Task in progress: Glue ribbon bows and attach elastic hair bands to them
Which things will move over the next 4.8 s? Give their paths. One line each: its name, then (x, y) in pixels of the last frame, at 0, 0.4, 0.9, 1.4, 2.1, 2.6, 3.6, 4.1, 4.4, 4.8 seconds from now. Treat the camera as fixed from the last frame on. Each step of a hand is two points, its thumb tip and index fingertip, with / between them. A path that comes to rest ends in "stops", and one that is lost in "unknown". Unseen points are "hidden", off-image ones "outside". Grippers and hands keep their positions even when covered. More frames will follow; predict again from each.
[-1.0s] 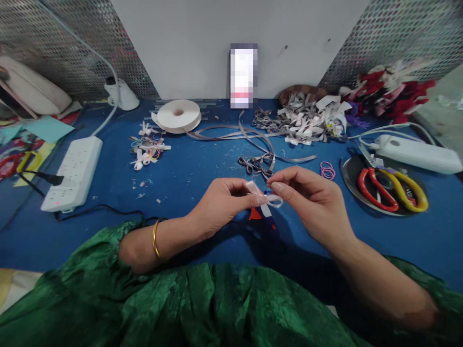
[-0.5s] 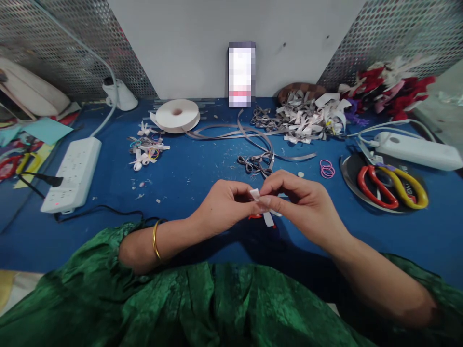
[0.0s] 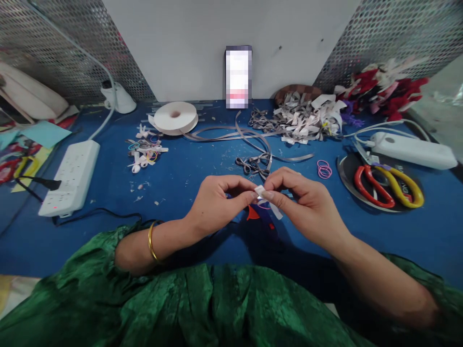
left hand: (259, 196)/(262, 196) (259, 195)/(262, 197) (266, 198)/(263, 202) (260, 187)/(258, 190) (255, 183)/(257, 180) (265, 201)/(253, 196) (260, 199)/(251, 201) (256, 200)/(256, 204) (263, 206)/(261, 209) (268, 211)/(259, 198)
right hand: (264, 191)/(267, 197) (264, 193)/(267, 201) (265, 205)/(263, 212) (280, 187)/(273, 186) (271, 195)/(275, 195) (273, 194)/(276, 201) (269, 190)/(274, 198) (258, 192)/(266, 197) (259, 199)/(271, 199) (268, 190)/(277, 192)

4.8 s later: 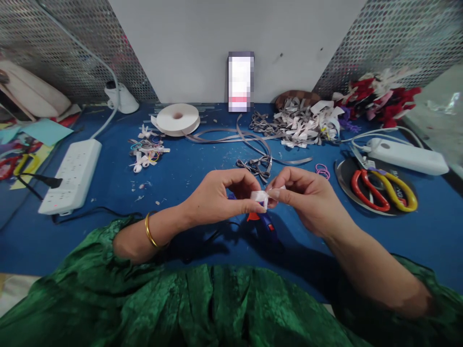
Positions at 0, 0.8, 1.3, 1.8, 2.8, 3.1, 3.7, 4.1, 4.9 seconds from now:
white ribbon bow: (264, 198) (265, 204) (264, 208) (265, 230) (262, 189) (259, 185) (257, 187) (253, 192) (134, 137)
left hand: (270, 211)/(260, 198) (266, 205)/(260, 214) (264, 207)/(256, 213) (270, 235)/(255, 222) (264, 186)/(255, 194) (256, 175)/(252, 188) (263, 188)/(258, 191) (261, 189)/(256, 196) (135, 136)/(132, 134)
right hand: (270, 191)/(278, 193) (266, 199)/(275, 199) (263, 202)/(270, 203) (261, 226)/(268, 218) (268, 186)/(271, 188) (269, 187)/(271, 190) (271, 184)/(268, 183) (267, 185)/(266, 188) (279, 168)/(279, 170)

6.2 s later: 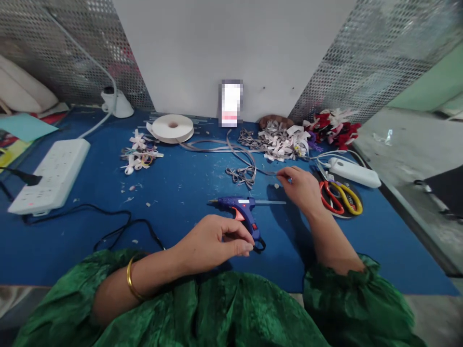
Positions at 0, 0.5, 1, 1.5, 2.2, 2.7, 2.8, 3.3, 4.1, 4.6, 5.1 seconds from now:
gray ribbon bow: hidden hidden (252, 181) (245, 192) (236, 210) (242, 214) (242, 216) (229, 194) (237, 208) (241, 215) (239, 209)
left hand: (253, 247)/(255, 249) (254, 263)/(258, 264) (253, 259)/(256, 260) (232, 196)/(232, 195) (236, 199)/(235, 202) (243, 210)/(241, 210) (242, 212)/(241, 213) (228, 193)/(229, 194) (239, 207)/(238, 207) (245, 214)/(244, 217) (239, 206)/(238, 207)
right hand: (280, 176)/(277, 177) (274, 177)/(271, 177) (258, 183)/(255, 186) (256, 197)/(252, 200) (243, 206)/(243, 202) (244, 208)/(243, 206) (244, 208)/(243, 206) (260, 200)/(266, 204) (240, 210)/(243, 209) (243, 206)/(240, 214) (257, 191)/(246, 200)

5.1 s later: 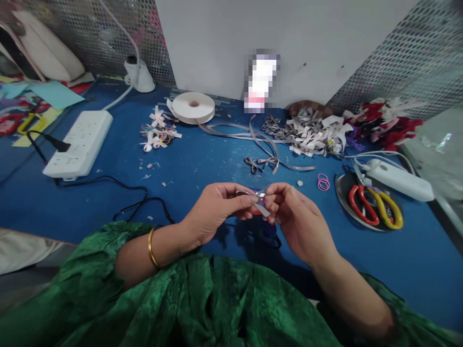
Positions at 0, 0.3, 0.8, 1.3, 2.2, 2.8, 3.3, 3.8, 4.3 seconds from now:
gray ribbon bow: (260, 202) (261, 206) (263, 205) (265, 206) (264, 205) (263, 206) (261, 204) (251, 180) (240, 160)
blue hot glue gun: (264, 218) (264, 218) (264, 218) (264, 218) (264, 218) (264, 218) (264, 218) (264, 218) (263, 199)
left hand: (261, 199)/(258, 200) (262, 199)/(261, 206) (257, 195)/(253, 199) (262, 199)/(259, 205) (263, 202)/(256, 208) (264, 205)/(261, 204) (261, 204)/(258, 205) (250, 175)/(246, 177) (237, 160)/(236, 162)
right hand: (284, 185)/(269, 194) (268, 198)/(267, 196) (274, 195)/(274, 196) (270, 197)/(271, 197) (273, 198)/(272, 195) (273, 197)/(271, 194) (268, 197)/(267, 194) (272, 197)/(279, 204) (258, 208)/(265, 211)

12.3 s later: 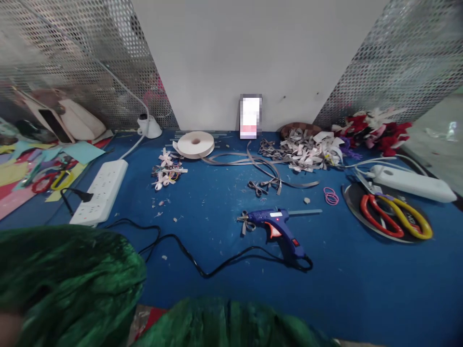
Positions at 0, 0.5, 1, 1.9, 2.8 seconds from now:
blue hot glue gun: (277, 223) (277, 223) (280, 225) (281, 221) (310, 203)

